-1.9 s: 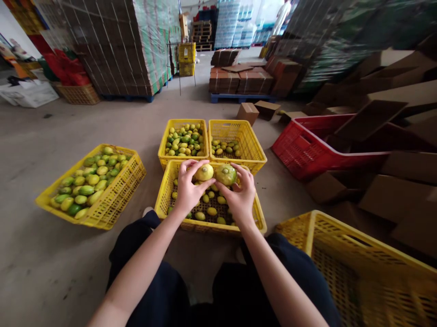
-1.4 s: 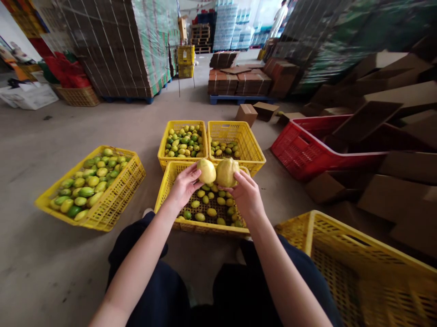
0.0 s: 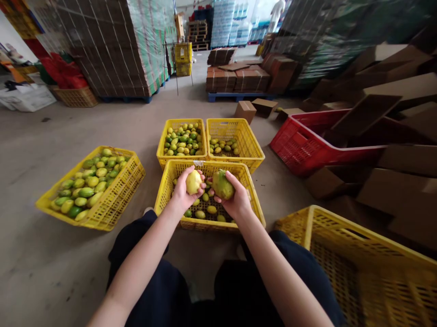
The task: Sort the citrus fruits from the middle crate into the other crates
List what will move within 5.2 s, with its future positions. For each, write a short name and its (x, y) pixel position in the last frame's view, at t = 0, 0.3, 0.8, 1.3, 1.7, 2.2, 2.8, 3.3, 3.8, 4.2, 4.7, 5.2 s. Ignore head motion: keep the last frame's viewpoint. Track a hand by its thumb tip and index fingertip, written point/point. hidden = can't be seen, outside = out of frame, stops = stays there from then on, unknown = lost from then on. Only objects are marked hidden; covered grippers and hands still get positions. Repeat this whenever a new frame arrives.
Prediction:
small smooth yellow lemon: (193, 182) (193, 182) (195, 179) (193, 168) (201, 171) (202, 172) (199, 177) (196, 177) (195, 179) (196, 180) (195, 180) (192, 180)
large bumpy yellow-green lemon: (223, 184) (224, 187) (221, 182) (226, 177) (222, 175) (222, 175) (227, 185) (226, 187) (224, 187) (223, 188) (223, 188) (221, 185)
left hand: (195, 167)/(199, 172) (195, 168)/(198, 173) (190, 171)/(199, 171) (199, 168)/(190, 161) (212, 180)/(202, 163) (213, 179)/(203, 164) (199, 165)/(202, 168) (193, 163)/(203, 166) (194, 163)/(202, 168) (196, 162)/(202, 169) (193, 163)/(200, 169) (188, 172)/(197, 171)
right hand: (226, 171)/(216, 177) (228, 173)/(217, 178) (226, 172)/(217, 175) (219, 176)/(227, 171) (214, 181)/(223, 164) (212, 182)/(231, 164) (229, 172)/(225, 177) (230, 173)/(223, 176) (226, 175)/(219, 176) stops

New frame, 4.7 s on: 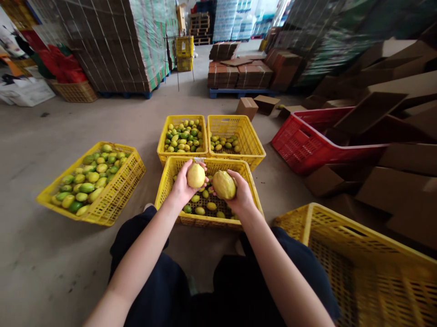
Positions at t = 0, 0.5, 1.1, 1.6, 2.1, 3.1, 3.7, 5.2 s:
small smooth yellow lemon: (196, 176) (193, 176) (198, 165) (202, 165) (196, 175) (197, 178) (198, 174) hidden
large bumpy yellow-green lemon: (224, 184) (223, 181) (231, 171) (228, 169) (228, 179) (224, 181) (223, 177) (261, 172)
left hand: (195, 160)/(202, 165) (189, 169)/(198, 167) (210, 171)/(198, 159) (204, 164)/(202, 156) (192, 166)/(200, 160) (196, 168)/(198, 165) (195, 163)/(196, 162) unknown
right hand: (226, 171)/(220, 173) (227, 172)/(221, 173) (219, 176)/(236, 163) (224, 175)/(230, 159) (234, 170)/(224, 164) (230, 170)/(226, 166) (230, 168)/(226, 164) (271, 166)/(266, 157)

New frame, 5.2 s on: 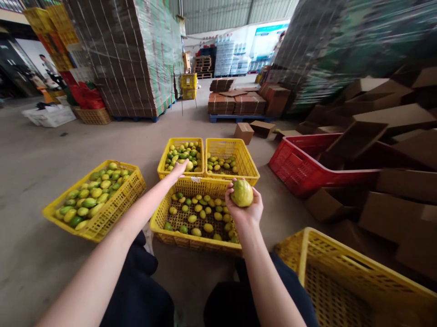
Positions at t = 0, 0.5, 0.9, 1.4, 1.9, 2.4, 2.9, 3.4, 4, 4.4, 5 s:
large bumpy yellow-green lemon: (242, 193) (209, 214) (217, 185) hidden hidden hidden hidden hidden hidden hidden hidden
yellow-green lemon with dark spots: (208, 228) (208, 228) (208, 228) (208, 228) (208, 228) (204, 224) (214, 195) (218, 207) (214, 203) (208, 197) (213, 194)
round yellow lemon: (173, 210) (173, 210) (173, 210) (173, 210) (173, 210) (173, 210) (173, 210) (174, 206) (182, 198) (193, 186) (199, 195)
right hand: (250, 188)/(245, 180) (212, 206)/(208, 205) (215, 179)/(213, 180) (225, 204)/(223, 205) (204, 215)/(205, 215) (202, 223)/(203, 222) (217, 192)/(212, 193) (218, 199)/(213, 205) (213, 195)/(212, 203) (203, 192)/(206, 195) (207, 201)/(213, 186)

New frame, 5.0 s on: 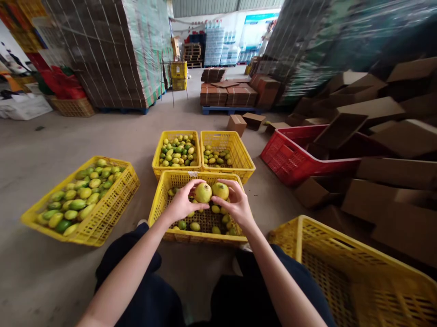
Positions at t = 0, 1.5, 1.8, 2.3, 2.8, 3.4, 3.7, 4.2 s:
yellow-green lemon with dark spots: (220, 191) (215, 189) (215, 189) (213, 193) (215, 190) (219, 198) (223, 202) (214, 198)
round yellow lemon: (203, 193) (200, 189) (201, 188) (197, 191) (197, 187) (185, 193) (187, 195) (184, 199)
left hand: (210, 207)/(206, 184) (199, 196)/(204, 178) (197, 195)/(203, 179) (192, 196)/(199, 186) (202, 195)/(196, 177) (186, 179)/(193, 183) (189, 183)/(193, 189) (184, 189)/(189, 187)
right hand: (212, 198)/(217, 182) (210, 192)/(220, 184) (210, 194)/(219, 183) (211, 199)/(216, 189) (217, 190)/(219, 185) (223, 185)/(214, 189) (221, 186)/(216, 193) (220, 184)/(210, 187)

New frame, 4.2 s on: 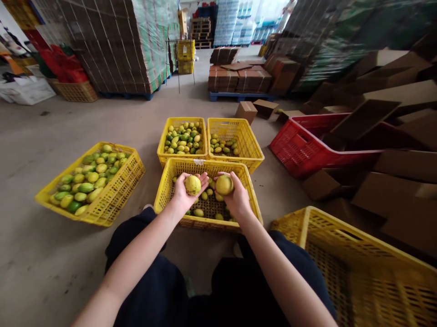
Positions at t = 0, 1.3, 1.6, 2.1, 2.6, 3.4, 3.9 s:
yellow-green lemon with dark spots: (224, 185) (228, 174) (226, 173) (220, 174) (223, 176) (221, 178) (226, 184)
round yellow lemon: (193, 185) (209, 173) (206, 171) (202, 171) (207, 172) (203, 174) (200, 176)
left hand: (192, 176)/(197, 173) (217, 183)/(210, 166) (204, 169)/(202, 162) (204, 169)/(205, 167) (202, 167)/(203, 170) (196, 169)/(202, 163) (202, 165)/(205, 172)
right hand: (230, 171)/(219, 174) (219, 182)/(232, 166) (224, 180)/(228, 168) (225, 176)/(223, 172) (230, 174)/(226, 173) (228, 180)/(223, 171) (227, 174)/(221, 179)

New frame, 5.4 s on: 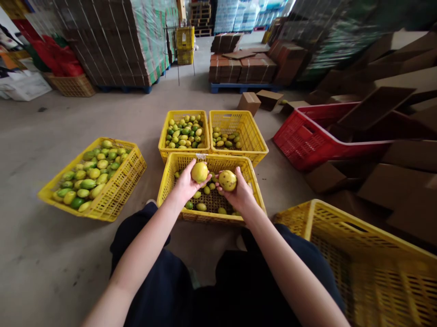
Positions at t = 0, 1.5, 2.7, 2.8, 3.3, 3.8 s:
yellow-green lemon with dark spots: (227, 180) (235, 192) (223, 176) (221, 178) (229, 180) (232, 173)
round yellow lemon: (199, 173) (203, 186) (200, 174) (200, 173) (199, 172) (206, 169)
left hand: (196, 159)/(203, 161) (209, 170)/(213, 185) (196, 167)/(204, 167) (195, 167)/(204, 167) (199, 161)/(206, 161) (200, 158)/(205, 150)
right hand: (232, 165)/(223, 172) (232, 174)/(230, 186) (228, 169)/(217, 173) (227, 169)/(214, 174) (232, 167)/(224, 167) (238, 159)/(235, 159)

